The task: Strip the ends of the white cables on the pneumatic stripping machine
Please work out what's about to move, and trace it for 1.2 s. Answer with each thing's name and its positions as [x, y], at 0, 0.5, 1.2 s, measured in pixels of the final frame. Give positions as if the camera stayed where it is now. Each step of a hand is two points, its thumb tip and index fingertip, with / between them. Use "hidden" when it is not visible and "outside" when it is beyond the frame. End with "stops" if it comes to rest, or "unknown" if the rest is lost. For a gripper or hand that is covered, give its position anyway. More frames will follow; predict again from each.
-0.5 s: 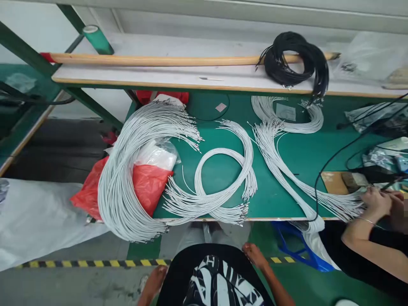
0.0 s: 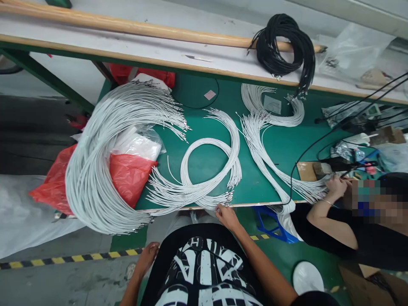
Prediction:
left hand: [164, 239]/[161, 248] [163, 232]/[160, 238] [199, 196]/[198, 189]
right hand: [216, 212]/[216, 211] [229, 172]/[237, 168] [198, 213]/[199, 198]

